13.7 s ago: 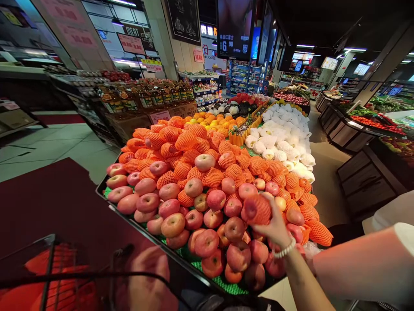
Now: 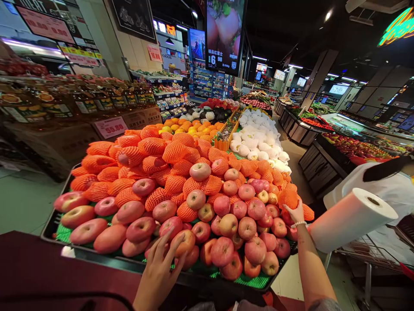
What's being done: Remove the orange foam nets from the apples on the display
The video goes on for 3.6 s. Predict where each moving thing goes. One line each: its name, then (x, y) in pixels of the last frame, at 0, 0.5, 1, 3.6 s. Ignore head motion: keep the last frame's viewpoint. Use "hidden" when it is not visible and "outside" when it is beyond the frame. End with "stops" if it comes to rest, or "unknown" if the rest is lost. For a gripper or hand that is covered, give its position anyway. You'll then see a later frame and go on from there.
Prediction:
red apple: hidden hidden (223, 267) (282, 243)

